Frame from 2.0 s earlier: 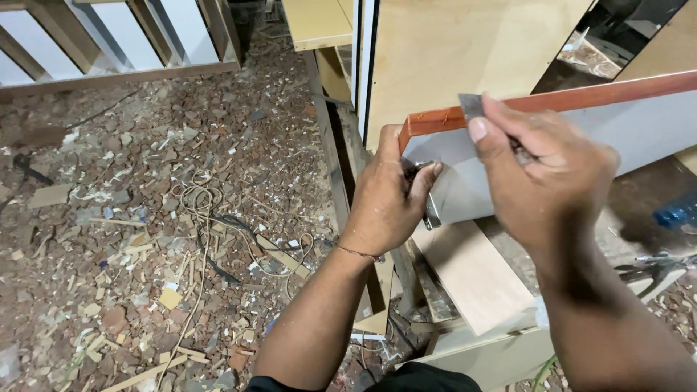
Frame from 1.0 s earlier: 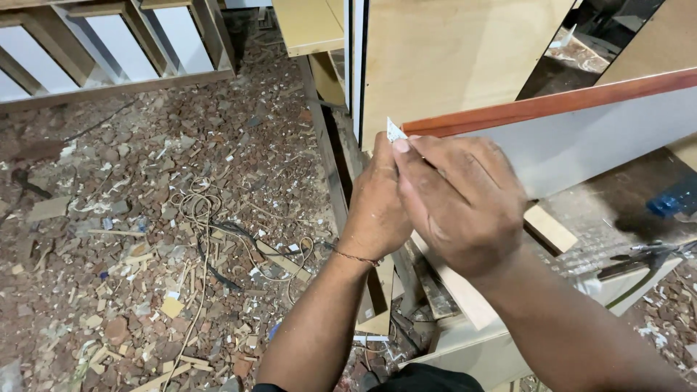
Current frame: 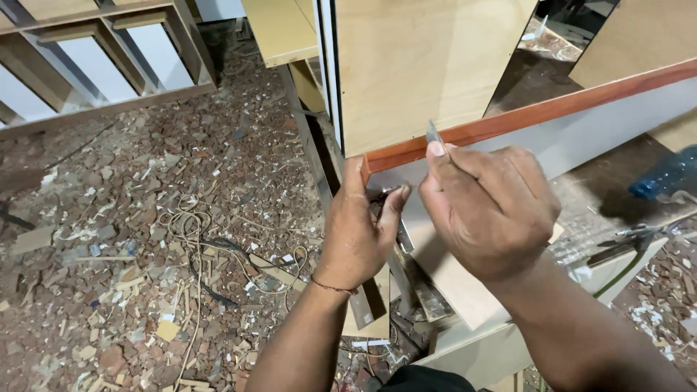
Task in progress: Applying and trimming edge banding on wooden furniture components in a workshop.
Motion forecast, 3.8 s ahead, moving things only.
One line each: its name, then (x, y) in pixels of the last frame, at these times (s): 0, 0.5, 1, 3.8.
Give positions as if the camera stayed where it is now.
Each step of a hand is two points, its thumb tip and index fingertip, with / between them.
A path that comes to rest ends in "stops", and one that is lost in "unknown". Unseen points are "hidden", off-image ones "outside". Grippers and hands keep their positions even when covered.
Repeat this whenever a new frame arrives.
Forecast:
white panel with red-brown edge banding: (566, 139) (600, 133) (508, 174) (410, 177)
metal trimming blade: (435, 137) (506, 127) (561, 116) (640, 82)
left hand: (400, 192)/(376, 153) (392, 202)/(367, 178) (374, 205)/(347, 185) (208, 204)/(201, 201)
right hand: (433, 157)/(434, 151) (505, 143)/(509, 141) (558, 130)/(566, 129) (645, 90)/(651, 72)

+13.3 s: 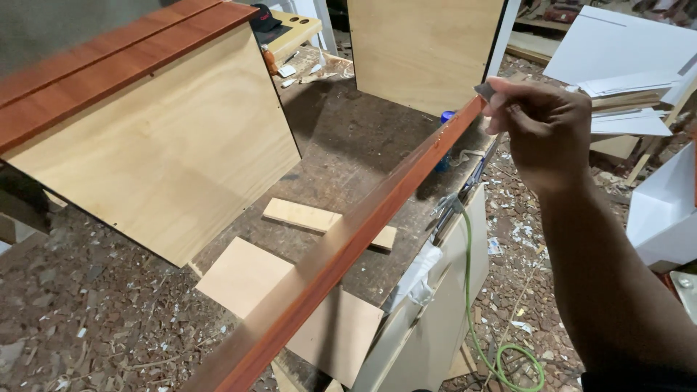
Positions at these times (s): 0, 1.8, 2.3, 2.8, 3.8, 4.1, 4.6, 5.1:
white panel with red-brown edge banding: hidden (383, 197) (376, 209) (372, 208) (374, 206) (359, 215) (365, 206) (344, 216)
metal trimming blade: (487, 93) (450, 116) (407, 161) (343, 232) (269, 370) (379, 321) (390, 175) (342, 188)
right hand: (506, 99)/(494, 89) (472, 118)/(458, 119) (430, 169)/(415, 155) (371, 242)/(358, 211) (298, 377)/(274, 358) (404, 318)/(381, 316) (405, 177)/(403, 169) (365, 197)/(350, 196)

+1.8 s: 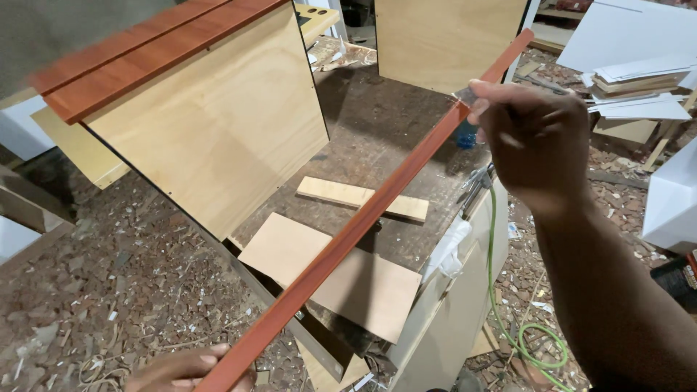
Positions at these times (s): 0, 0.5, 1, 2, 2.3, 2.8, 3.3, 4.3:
white panel with red-brown edge banding: (397, 183) (401, 181) (401, 174) (403, 172) (389, 181) (392, 177) (371, 188) (313, 261)
metal trimming blade: (468, 96) (431, 136) (374, 197) (318, 306) (403, 285) (411, 153) (370, 160) (223, 291)
left hand: (223, 368)/(232, 361) (266, 348)/(208, 359) (280, 334)/(215, 352) (290, 316)/(221, 336) (279, 320)/(210, 342) (266, 325)/(196, 344) (235, 323)/(162, 339) (249, 291)/(179, 304)
right hand: (489, 98)/(476, 99) (451, 142)/(438, 130) (400, 205)/(389, 177) (341, 314)/(325, 292) (426, 283)/(406, 278) (425, 156)/(424, 146) (391, 169)/(378, 166) (264, 283)/(226, 296)

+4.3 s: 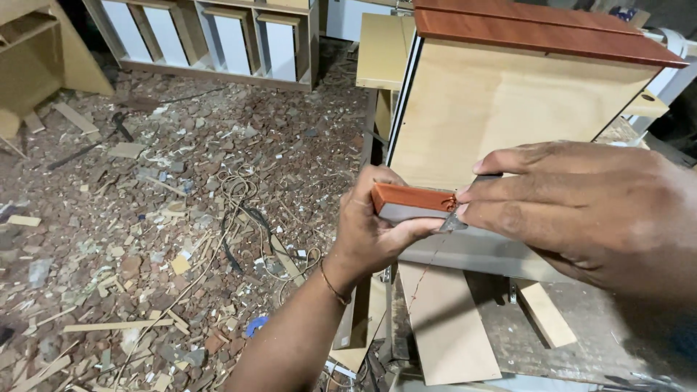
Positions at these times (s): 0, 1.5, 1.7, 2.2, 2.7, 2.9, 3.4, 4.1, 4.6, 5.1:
white panel with red-brown edge banding: (506, 256) (515, 252) (524, 247) (516, 251) (500, 261) (496, 262) (499, 257) (513, 247) (504, 253) (508, 254)
metal trimming blade: (464, 207) (428, 208) (491, 211) (428, 210) (394, 205) (399, 206) (398, 196) (504, 213) (479, 219) (467, 221)
left hand: (442, 225)/(400, 188) (450, 230)/(405, 191) (450, 229)/(404, 193) (453, 234)/(408, 194) (456, 233)/(411, 192) (457, 233)/(411, 192) (461, 235)/(416, 191) (458, 238)/(411, 195) (458, 232)/(407, 182) (460, 232)/(409, 184)
right hand: (490, 231)/(465, 212) (478, 214)/(447, 199) (521, 227)/(490, 216) (469, 225)/(441, 207) (452, 220)/(402, 202) (469, 227)/(419, 201) (450, 228)/(404, 191) (537, 228)/(522, 206) (528, 254)/(486, 218) (511, 247)/(485, 222)

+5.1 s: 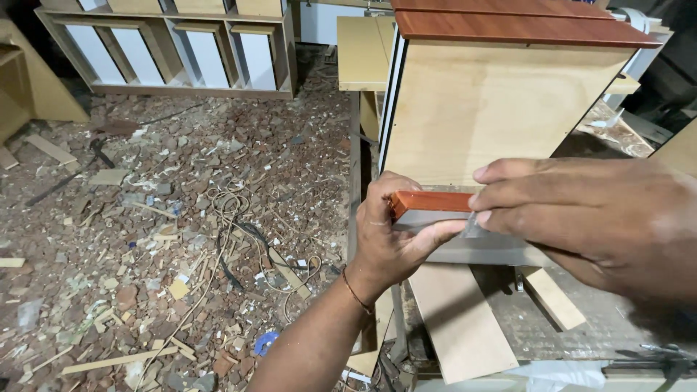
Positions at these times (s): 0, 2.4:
white panel with red-brown edge banding: (517, 250) (526, 238)
left hand: (466, 231)/(412, 188) (368, 247)/(387, 240)

